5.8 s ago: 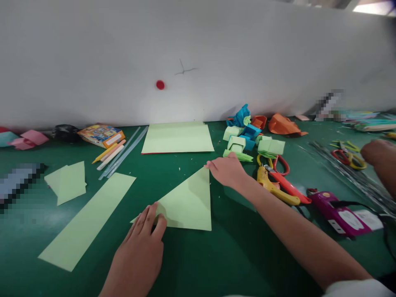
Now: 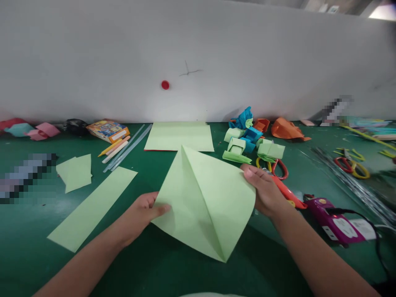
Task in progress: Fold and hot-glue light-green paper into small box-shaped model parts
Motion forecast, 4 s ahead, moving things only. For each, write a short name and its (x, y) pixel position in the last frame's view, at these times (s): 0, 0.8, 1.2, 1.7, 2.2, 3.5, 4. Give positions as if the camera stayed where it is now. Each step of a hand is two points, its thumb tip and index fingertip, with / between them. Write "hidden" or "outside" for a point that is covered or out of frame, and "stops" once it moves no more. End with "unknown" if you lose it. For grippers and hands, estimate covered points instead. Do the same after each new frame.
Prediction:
light-green creased square paper sheet: (203, 202) (191, 199) (190, 175) (195, 215) (195, 191) (194, 202) (193, 194)
left hand: (175, 204)/(178, 201) (147, 186)/(148, 183) (144, 178)/(141, 172) (131, 189)/(122, 190) (154, 204)/(171, 200) (161, 222)/(180, 210) (168, 197)/(169, 196)

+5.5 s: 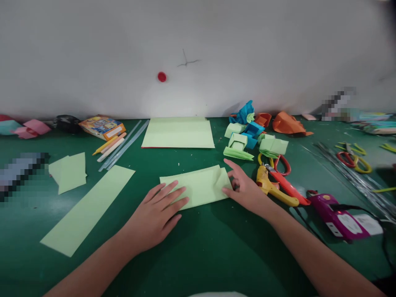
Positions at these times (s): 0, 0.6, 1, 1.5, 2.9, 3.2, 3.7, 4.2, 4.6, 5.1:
left hand: (177, 212)/(189, 200) (176, 211)/(189, 197) (179, 216)/(192, 197) (182, 225)/(192, 198) (182, 227)/(193, 201) (183, 229)/(193, 201) (184, 236)/(195, 204) stops
right hand: (224, 188)/(224, 160) (216, 195)/(209, 186) (217, 196)/(209, 185) (217, 196)/(209, 186) (216, 196)/(209, 185) (216, 198)/(209, 185) (201, 228)/(194, 204) (227, 195)/(229, 204) (215, 213)/(203, 208) (231, 187)/(233, 193)

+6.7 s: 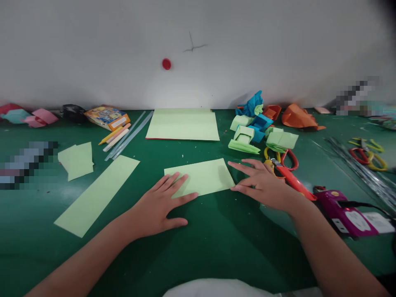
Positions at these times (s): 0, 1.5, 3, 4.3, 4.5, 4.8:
left hand: (186, 222)/(198, 195) (167, 208)/(180, 204) (160, 207)/(165, 212) (164, 199)/(169, 192) (165, 199)/(169, 171) (164, 197)/(169, 169)
right hand: (235, 187)/(232, 193) (220, 189)/(218, 197) (223, 203)/(213, 203) (236, 181)/(228, 184) (233, 179)/(226, 168) (233, 180)/(228, 159)

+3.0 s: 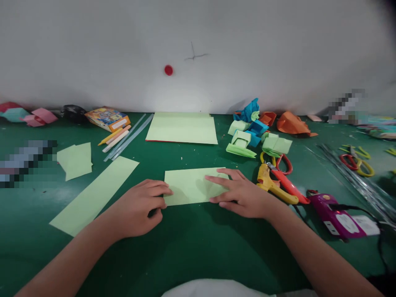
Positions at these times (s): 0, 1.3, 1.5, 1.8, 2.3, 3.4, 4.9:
left hand: (159, 208)/(163, 213) (163, 200)/(168, 194) (164, 200)/(169, 173) (163, 199)/(168, 170) (159, 189)/(162, 166) (163, 205)/(168, 197) (159, 194)/(173, 190)
right hand: (220, 205)/(211, 205) (233, 183)/(226, 186) (230, 182)/(224, 171) (231, 182)/(226, 162) (233, 189)/(229, 165) (227, 176)/(225, 182) (235, 191)/(213, 176)

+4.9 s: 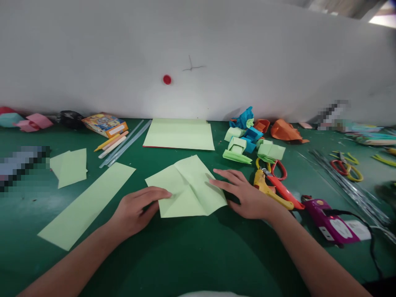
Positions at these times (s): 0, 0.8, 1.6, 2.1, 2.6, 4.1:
light-green creased square paper sheet: (187, 188) (195, 184) (192, 186) (190, 189) stops
left hand: (156, 201)/(170, 197) (160, 189)/(158, 195) (161, 193)/(161, 170) (172, 208)/(184, 201) (171, 206)/(183, 198) (175, 234)/(189, 203)
right hand: (232, 198)/(210, 182) (228, 186)/(222, 187) (224, 186)/(221, 164) (217, 194)/(207, 186) (206, 207)/(197, 194) (209, 205)/(196, 193)

